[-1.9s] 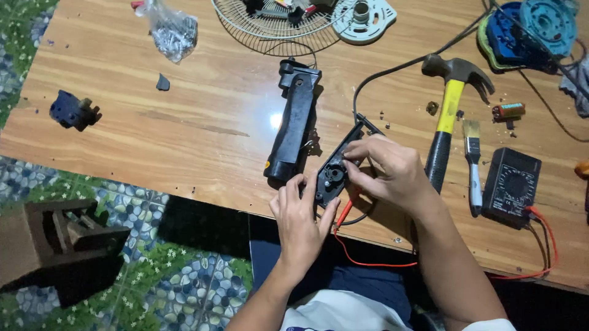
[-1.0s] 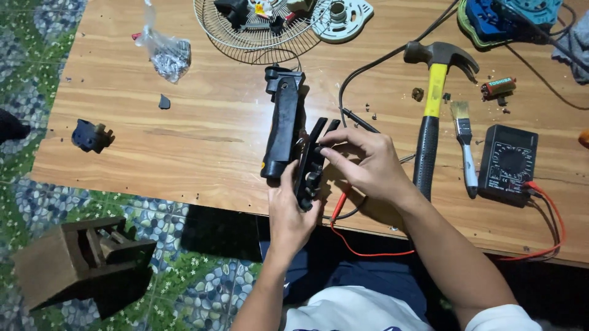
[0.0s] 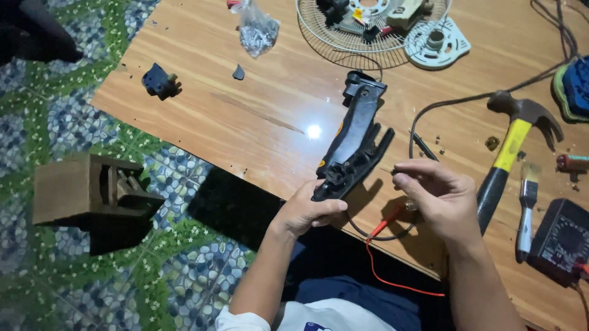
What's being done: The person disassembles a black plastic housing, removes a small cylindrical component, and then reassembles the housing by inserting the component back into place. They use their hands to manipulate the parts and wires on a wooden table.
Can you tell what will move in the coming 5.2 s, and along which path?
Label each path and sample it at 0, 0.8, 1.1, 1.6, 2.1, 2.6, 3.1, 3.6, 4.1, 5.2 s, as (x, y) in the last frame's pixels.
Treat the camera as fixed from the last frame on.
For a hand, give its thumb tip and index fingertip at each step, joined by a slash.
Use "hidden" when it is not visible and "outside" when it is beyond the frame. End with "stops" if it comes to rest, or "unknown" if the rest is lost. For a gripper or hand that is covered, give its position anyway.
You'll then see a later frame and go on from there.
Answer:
black forked plastic housing: (352, 168) (345, 173) (344, 173) (341, 171) (340, 173) (345, 173) (344, 175) (343, 176) (344, 178) (344, 186)
small cylindrical component: (392, 171) (391, 166) (389, 165) (387, 164) (379, 169) (344, 189) (342, 190) hidden hidden hidden
left hand: (343, 205)/(333, 201) (328, 208)/(320, 203) (326, 206)/(318, 204) (329, 206)/(318, 201) (336, 210)/(333, 201) (343, 215)/(338, 206) (353, 216)/(344, 200) (354, 216)/(343, 206) (349, 217)/(341, 207) (352, 225)/(342, 213)
right hand: (399, 180)/(399, 167) (398, 177)/(398, 160) (395, 178)/(394, 159) (391, 176)/(390, 163) (385, 179)/(384, 165) (350, 198)/(351, 186) (348, 201)/(347, 189) (347, 187)/(347, 186) (342, 190)/(339, 183) (351, 190)/(342, 182)

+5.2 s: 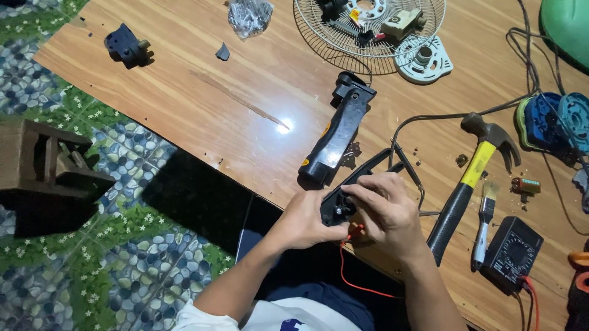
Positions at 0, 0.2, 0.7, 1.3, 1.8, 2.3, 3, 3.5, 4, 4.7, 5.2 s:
right hand: (353, 195)/(347, 186) (354, 194)/(349, 189) (353, 200)/(347, 197) (352, 205)/(351, 195) (354, 197)/(353, 190) (354, 198)/(356, 190) (357, 200)/(357, 186) (360, 197)/(358, 182) (356, 200)/(360, 184) (349, 199)/(347, 192) (352, 201)/(350, 195)

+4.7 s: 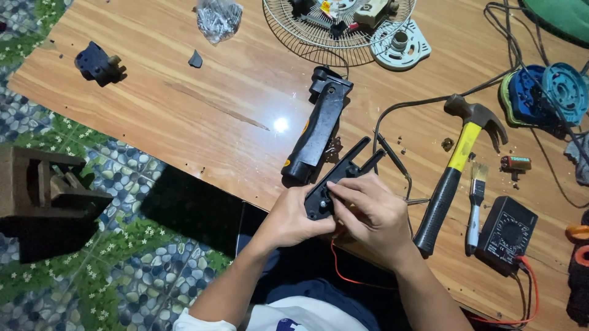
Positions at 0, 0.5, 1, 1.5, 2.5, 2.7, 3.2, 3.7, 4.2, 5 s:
black forked plastic housing: (334, 182) (334, 184) (333, 185) (333, 187) (328, 205) stops
left hand: (335, 221)/(326, 213) (337, 223)/(326, 215) (336, 224)/(324, 216) (336, 226)/(324, 219) (333, 238)/(321, 227) (331, 239)/(321, 227) (329, 240)/(320, 230) (326, 240)/(315, 230) (327, 234)/(320, 224) (331, 238)/(323, 227)
right hand: (335, 194)/(331, 187) (338, 195)/(335, 189) (338, 197)/(335, 193) (336, 193)/(331, 196) (333, 195)/(326, 189) (335, 197)/(326, 191) (337, 201)/(330, 196) stops

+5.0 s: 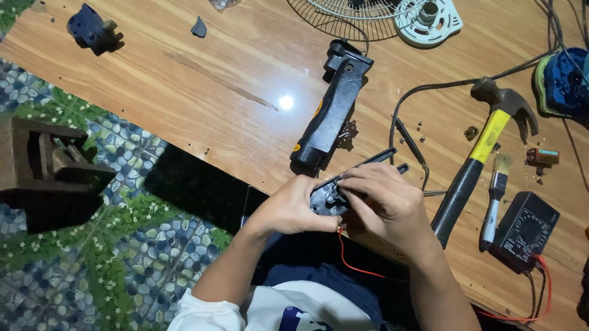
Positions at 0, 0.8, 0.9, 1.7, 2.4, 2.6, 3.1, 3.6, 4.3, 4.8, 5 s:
black forked plastic housing: (336, 193) (337, 195) (337, 195) (342, 191) (339, 193) (336, 193) (334, 193) (335, 194) (337, 201) (340, 206) (339, 206)
small cylindrical component: hidden hidden hidden (356, 186) (343, 186) (341, 187) (335, 188) (337, 188) hidden hidden hidden
left hand: (341, 226)/(332, 213) (341, 229)/(332, 218) (343, 228)/(333, 216) (340, 226)/(333, 215) (335, 226)/(332, 214) (336, 225)/(332, 214) (337, 224)/(333, 212) (340, 227)/(330, 215) (339, 233)/(326, 221) (336, 235)/(324, 222) (335, 237)/(326, 223)
right hand: (347, 186)/(342, 181) (351, 188)/(346, 185) (350, 189)/(346, 185) (362, 186)/(358, 180) (350, 189)/(345, 185) (350, 189)/(344, 186) (341, 187)/(338, 185) (345, 187)/(343, 186) (347, 196)/(343, 185) (351, 208)/(348, 193) (351, 207)/(347, 191)

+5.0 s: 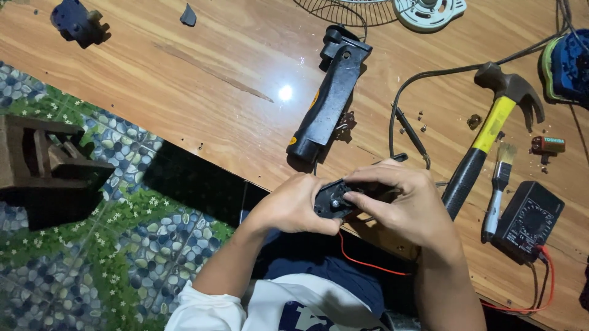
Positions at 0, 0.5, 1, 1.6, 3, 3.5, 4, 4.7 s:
left hand: (336, 227)/(326, 212) (335, 224)/(324, 212) (335, 226)/(325, 214) (336, 224)/(324, 212) (330, 234)/(319, 222) stops
right hand: (352, 197)/(347, 180) (346, 187)/(341, 176) (347, 184)/(345, 183) (344, 182)/(346, 183) (359, 201)/(353, 195) (358, 201)/(353, 199) (356, 198)/(350, 188) (350, 200)/(354, 196)

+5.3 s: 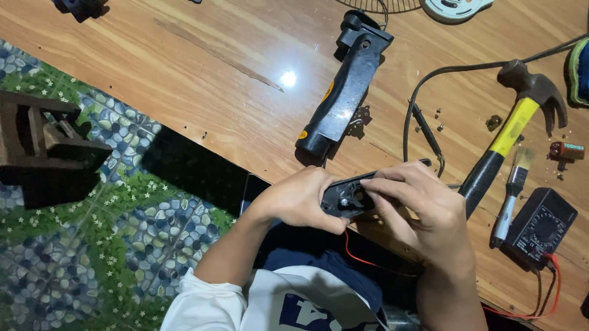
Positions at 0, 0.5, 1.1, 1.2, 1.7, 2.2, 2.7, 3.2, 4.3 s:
black forked plastic housing: (352, 195) (351, 194) (351, 194) (350, 193) (349, 190) (348, 190) (349, 199) (352, 205) (370, 192)
left hand: (342, 227)/(328, 216) (340, 225)/(330, 215) (340, 226)/(329, 214) (340, 226)/(330, 216) (342, 222)/(329, 213) (341, 222)/(330, 213) (339, 229)/(325, 215) (336, 232)/(321, 218) (383, 194)/(378, 161)
right hand: (375, 184)/(367, 184) (372, 184)/(367, 182) (370, 189)/(366, 182) (368, 190)/(364, 186) (364, 186)/(360, 185) (365, 186)/(361, 188) (367, 194)/(363, 191) (370, 204)/(369, 198) (382, 181)/(379, 177)

